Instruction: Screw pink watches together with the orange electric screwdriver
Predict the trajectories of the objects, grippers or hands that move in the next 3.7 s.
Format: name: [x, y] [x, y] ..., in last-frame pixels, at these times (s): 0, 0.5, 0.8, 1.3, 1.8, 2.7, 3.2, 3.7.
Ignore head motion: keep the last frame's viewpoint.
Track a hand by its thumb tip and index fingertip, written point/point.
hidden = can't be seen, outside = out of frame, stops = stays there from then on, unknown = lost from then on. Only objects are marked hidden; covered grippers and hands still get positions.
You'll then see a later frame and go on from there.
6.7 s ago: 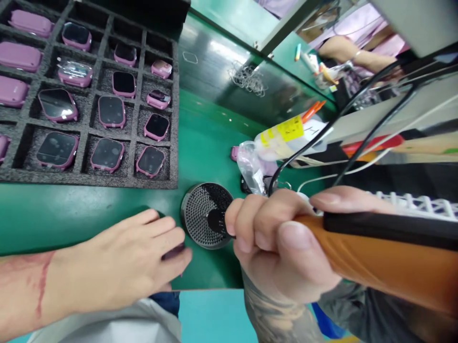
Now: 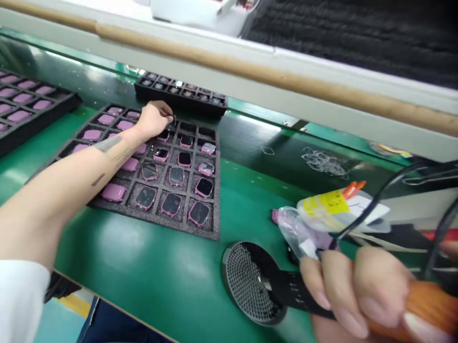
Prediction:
orange electric screwdriver: hidden hidden [413, 334] [363, 313] [342, 307] hidden hidden hidden
pink watch: hidden hidden hidden [214, 301] [212, 304] [214, 309] stops

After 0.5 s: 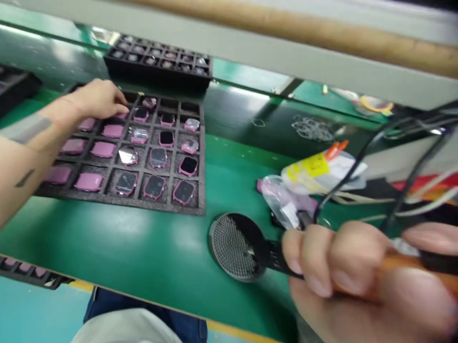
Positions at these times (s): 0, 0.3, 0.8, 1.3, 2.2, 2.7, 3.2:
orange electric screwdriver: hidden [375, 282] [330, 268] [312, 265] hidden hidden hidden

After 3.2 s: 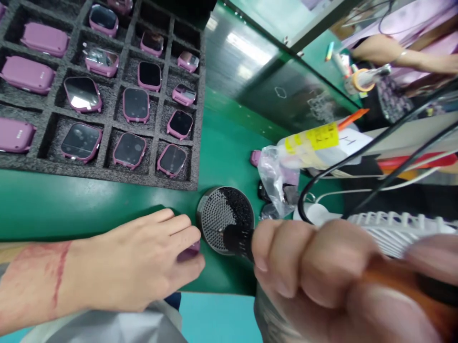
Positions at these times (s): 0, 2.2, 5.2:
pink watch: [188, 252] [191, 257] [182, 261]
left hand: [178, 258]/[187, 261] [184, 264]/[185, 264] [183, 274]/[186, 266]

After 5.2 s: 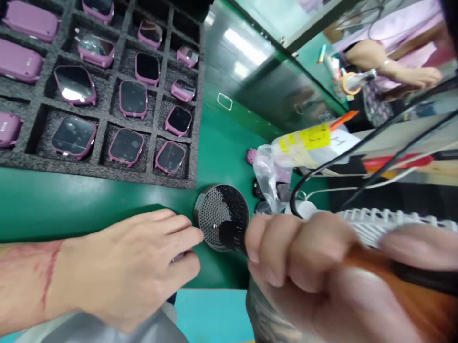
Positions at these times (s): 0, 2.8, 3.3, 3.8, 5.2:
orange electric screwdriver: [354, 267] hidden hidden hidden [394, 281]
pink watch: [179, 257] [207, 225] outside outside outside
pink watch: [30, 20] [30, 20] [30, 20] hidden [183, 247]
left hand: [180, 270]/[183, 263] [186, 216]/[209, 212] outside unknown

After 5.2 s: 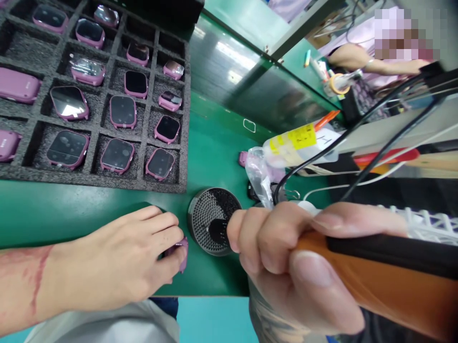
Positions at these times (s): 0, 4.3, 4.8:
pink watch: [177, 252] [208, 243] [183, 263]
left hand: [175, 263]/[181, 256] [214, 239]/[204, 242] [218, 208]/[211, 210]

